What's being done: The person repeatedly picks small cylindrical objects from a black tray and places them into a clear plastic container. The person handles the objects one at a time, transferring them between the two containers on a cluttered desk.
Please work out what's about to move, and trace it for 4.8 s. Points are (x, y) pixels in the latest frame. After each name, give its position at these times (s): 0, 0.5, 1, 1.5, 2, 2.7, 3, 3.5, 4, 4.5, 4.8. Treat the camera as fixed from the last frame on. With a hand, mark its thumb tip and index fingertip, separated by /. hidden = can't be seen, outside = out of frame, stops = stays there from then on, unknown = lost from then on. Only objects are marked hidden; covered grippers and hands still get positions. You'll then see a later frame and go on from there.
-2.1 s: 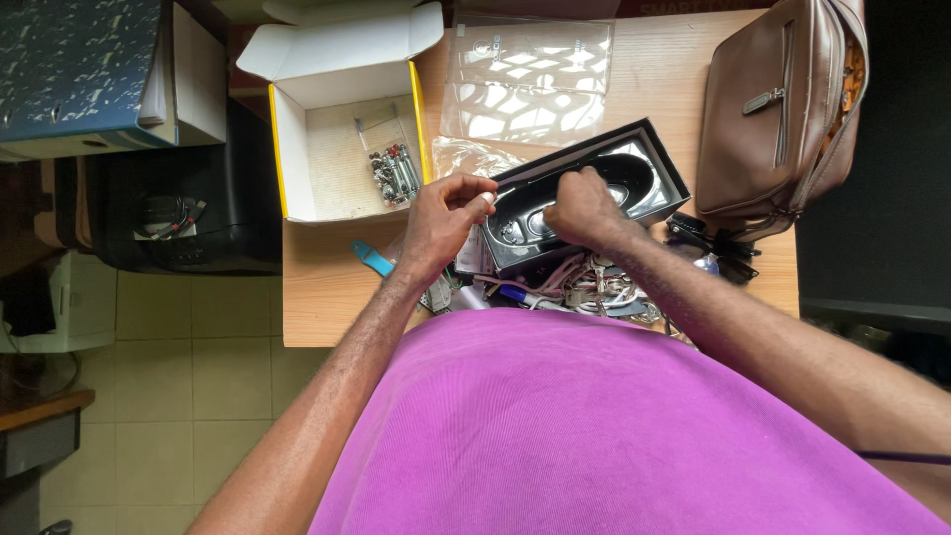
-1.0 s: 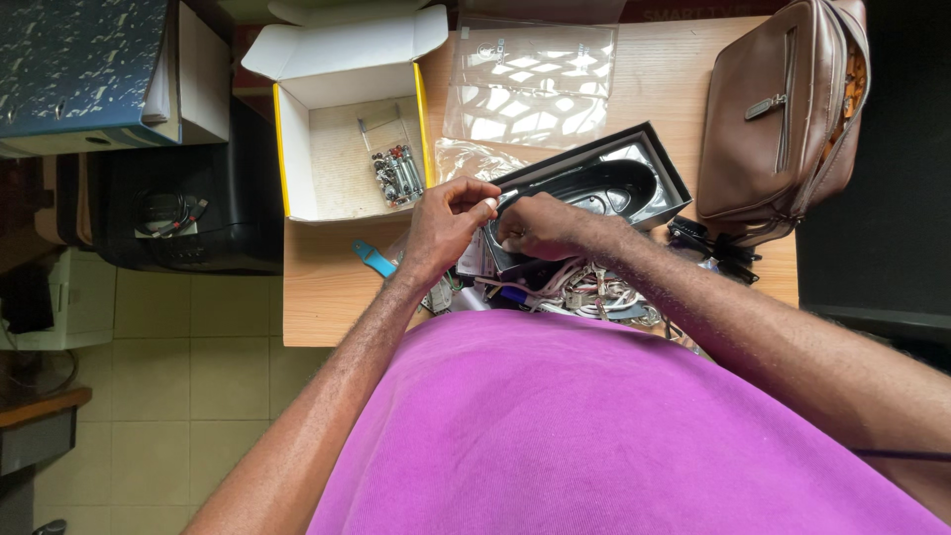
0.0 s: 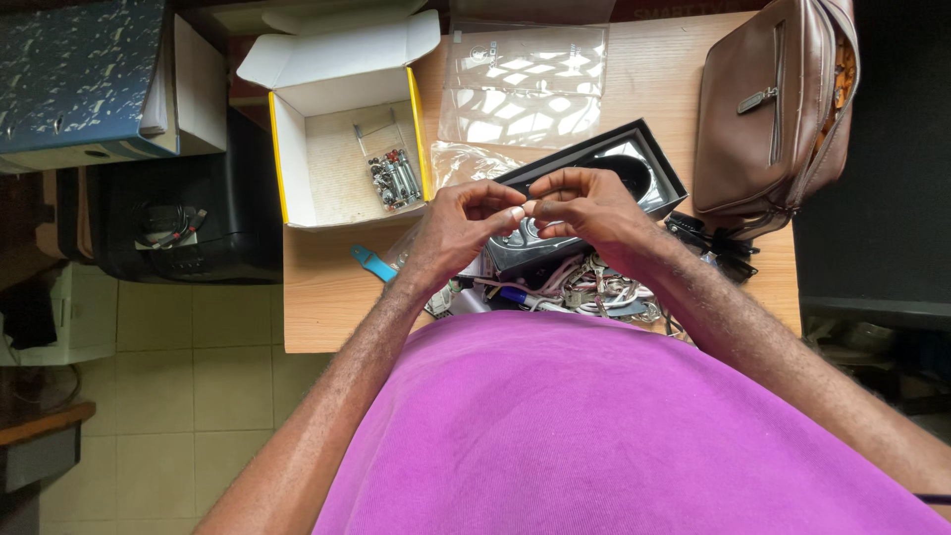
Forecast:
small cylindrical metal piece: (525, 207) (530, 208) (505, 204) (374, 170) (380, 186) hidden hidden hidden hidden hidden hidden
left hand: (518, 215)/(521, 202) (523, 215)/(526, 201) (501, 203)/(499, 202) (370, 181)/(370, 175) (373, 194)/(376, 186) (475, 197)/(481, 188) (478, 216)/(482, 205) stops
right hand: (530, 211)/(532, 197) (540, 209)/(540, 196) (536, 212)/(531, 201) (540, 218)/(534, 207) (552, 216)/(546, 207) (585, 179)/(591, 167) (558, 203)/(565, 179) (529, 251)/(512, 245) (523, 250)/(512, 253) (508, 251)/(496, 236) (511, 243)/(498, 226)

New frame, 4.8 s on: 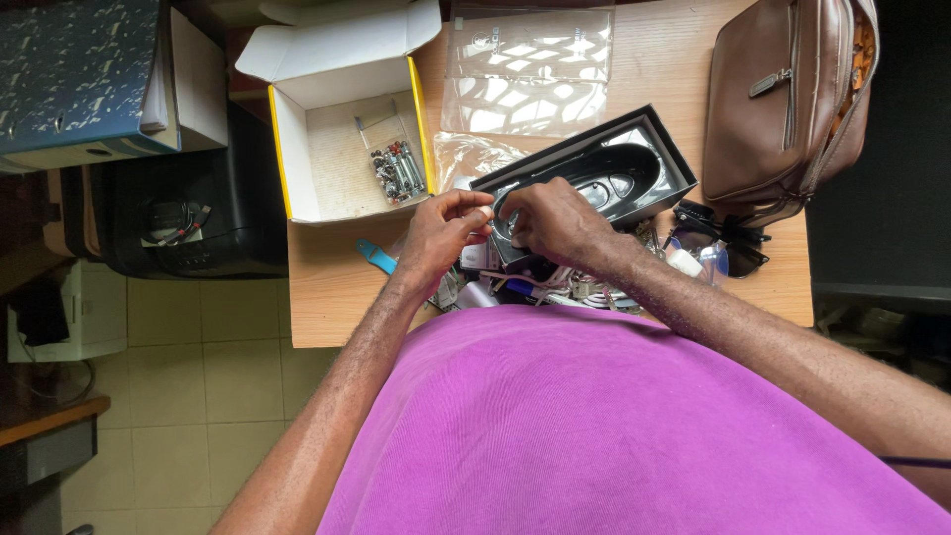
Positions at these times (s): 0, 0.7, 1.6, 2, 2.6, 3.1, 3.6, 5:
small cylindrical metal piece: hidden (547, 204) (550, 222) (437, 171) (386, 186) hidden hidden hidden
left hand: (486, 212)/(490, 202) (529, 209)/(530, 191) (547, 229)/(539, 217) (435, 176)/(435, 166) (375, 192)/(382, 186) (381, 189)/(385, 178) (497, 183)/(506, 174) (526, 187)/(528, 166)
right hand: (519, 234)/(506, 216) (571, 209)/(560, 178) (552, 225)/(550, 186) (548, 226)/(537, 197) (560, 226)/(551, 205) (560, 233)/(553, 215) (608, 177)/(602, 167) (571, 168)/(562, 181)

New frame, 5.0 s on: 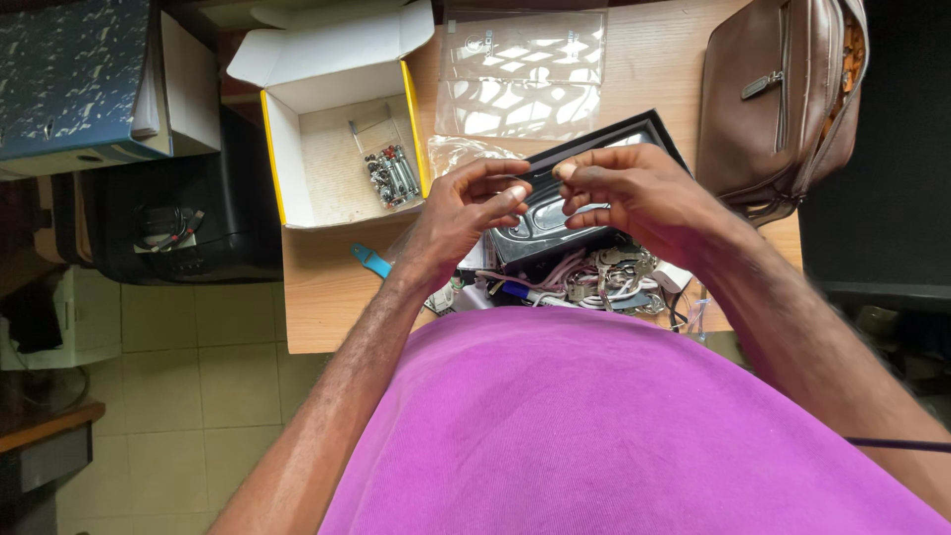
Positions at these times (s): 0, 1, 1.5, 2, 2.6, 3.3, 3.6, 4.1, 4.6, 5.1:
small cylindrical metal piece: (557, 172) (557, 202) (400, 151) (379, 181) hidden hidden hidden hidden hidden hidden
left hand: (522, 192)/(524, 172) (552, 212)/(553, 192) (398, 157)/(389, 148) (373, 184)/(375, 177) (375, 164)/(374, 156) (500, 208)/(501, 198) (502, 210)/(504, 200) (502, 211)/(504, 201) (498, 211)/(503, 200) (505, 197)/(512, 187)
right hand: (567, 174)/(558, 186) (571, 197)/(559, 211) (566, 193)/(561, 209) (574, 206)/(561, 215) (583, 203)/(570, 208) (540, 226)/(549, 200) (535, 237)/(507, 227) (530, 240)/(504, 243) (534, 239)/(517, 222) (546, 202)/(540, 177)

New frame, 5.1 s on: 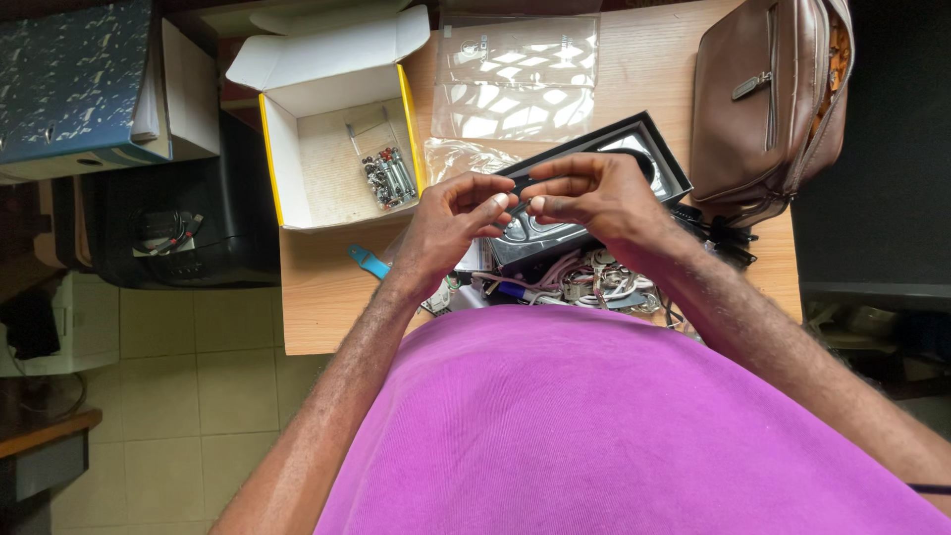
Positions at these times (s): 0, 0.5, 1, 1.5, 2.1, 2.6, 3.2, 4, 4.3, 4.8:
small cylindrical metal piece: (525, 204) (531, 204) (526, 209) (375, 165) (385, 194) hidden hidden hidden hidden hidden
left hand: (503, 200)/(510, 189) (524, 215)/(528, 190) (520, 211)/(520, 208) (373, 170)/(370, 165) (382, 197)/(381, 189) (441, 185)/(439, 164) (500, 207)/(503, 195) (501, 207)/(502, 195) (500, 206)/(503, 195) (513, 217)/(514, 205)
right hand: (544, 204)/(538, 179) (549, 198)/(545, 180) (542, 205)/(537, 191) (555, 213)/(546, 202) (564, 212)/(553, 207) (565, 197)/(579, 179) (520, 234)/(520, 228) (498, 244)/(511, 249) (500, 250)/(503, 238) (523, 211)/(526, 202)

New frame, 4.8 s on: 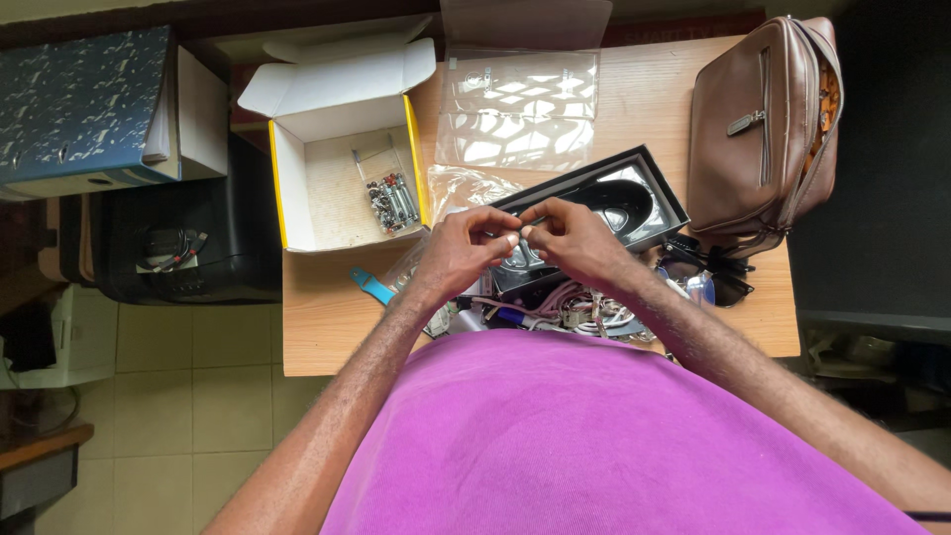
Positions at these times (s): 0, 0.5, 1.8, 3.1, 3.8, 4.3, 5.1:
small cylindrical metal piece: (520, 232) (527, 240) (392, 190) hidden hidden hidden hidden
left hand: (516, 240)/(516, 228) (523, 247)/(521, 238) (388, 195)/(390, 187) (478, 225)/(481, 216) (479, 226)/(481, 215) (480, 227)/(484, 217) (532, 264)/(539, 268)
right hand: (525, 234)/(528, 225) (532, 239)/(532, 219) (543, 231)/(536, 220) (534, 251)/(540, 242) (523, 277)/(507, 268) (513, 257)/(504, 242) (545, 267)/(553, 235)

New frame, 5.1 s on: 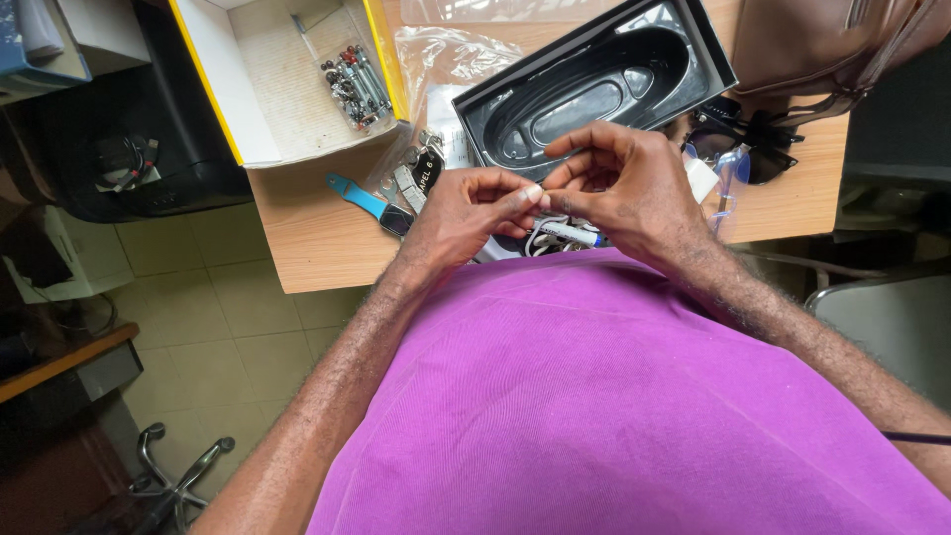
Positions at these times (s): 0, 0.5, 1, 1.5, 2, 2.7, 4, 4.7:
small cylindrical metal piece: (541, 195) (533, 183) (475, 153) (359, 123) (357, 121) hidden hidden hidden
left hand: (532, 193)/(541, 195) (521, 182)/(530, 185) (463, 157)/(471, 152) (347, 125)/(353, 122) (351, 125)/(353, 119) (480, 162)/(485, 152) (516, 186)/(514, 183) (510, 174)/(508, 179)
right hand: (547, 197)/(558, 155) (553, 184)/(548, 145) (555, 176)/(551, 147) (556, 178)/(549, 152) (560, 178)/(552, 153) (512, 164)/(524, 164) (532, 182)/(528, 146) (532, 177)/(530, 149)

